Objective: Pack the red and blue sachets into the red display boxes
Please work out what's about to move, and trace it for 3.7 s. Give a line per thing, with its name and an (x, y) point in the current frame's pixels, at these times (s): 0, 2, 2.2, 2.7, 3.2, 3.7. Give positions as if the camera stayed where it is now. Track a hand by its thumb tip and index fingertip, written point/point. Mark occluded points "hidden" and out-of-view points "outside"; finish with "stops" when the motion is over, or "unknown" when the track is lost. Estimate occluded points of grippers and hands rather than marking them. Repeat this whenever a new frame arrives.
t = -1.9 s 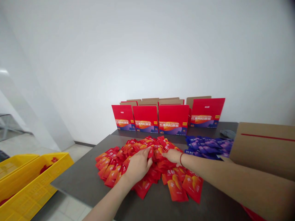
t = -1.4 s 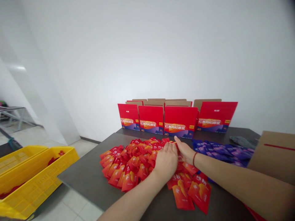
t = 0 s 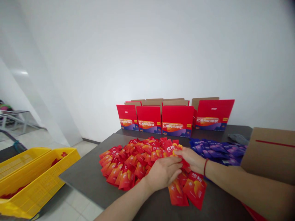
stack of red sachets: (176, 156) hidden (187, 175) (186, 167) (186, 173) (186, 171)
left hand: (179, 169)/(182, 165) (168, 167)/(167, 160) (163, 154)/(163, 153) (195, 186)/(193, 175) (159, 154)/(157, 149) (182, 163)/(178, 149)

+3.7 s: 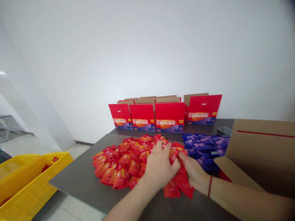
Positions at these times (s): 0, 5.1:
left hand: (173, 157)/(170, 144) (170, 160)/(171, 155)

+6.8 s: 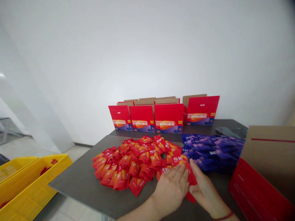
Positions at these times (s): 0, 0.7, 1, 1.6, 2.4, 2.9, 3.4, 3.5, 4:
stack of red sachets: (184, 170) (191, 177) (189, 179) (205, 174) (202, 183) (196, 194) (195, 194) (194, 193) (200, 203)
left hand: (189, 184)/(189, 171) (171, 193)/(174, 182) (164, 165)/(168, 156) (186, 200)/(196, 182) (209, 209)/(208, 181) (174, 164)/(176, 160) (173, 163)/(174, 163) (182, 176)/(185, 170) outside/(209, 205)
right hand: (186, 161)/(182, 163) (189, 170)/(187, 163) (188, 172)/(187, 166) (202, 167)/(199, 163) (202, 171)/(194, 167) (194, 179)/(188, 178) (193, 180)/(189, 179) (193, 180)/(190, 178) (196, 186)/(195, 186)

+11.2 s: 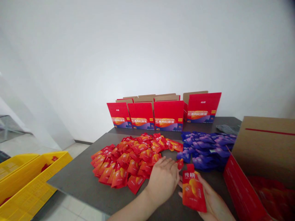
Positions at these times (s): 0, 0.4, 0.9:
stack of red sachets: (193, 190) (198, 195) (189, 193)
left hand: (178, 171)/(179, 167) (177, 182)/(180, 177) (172, 167)/(173, 160)
right hand: (195, 173)/(188, 172) (192, 183)/(188, 177) (187, 177)/(182, 175)

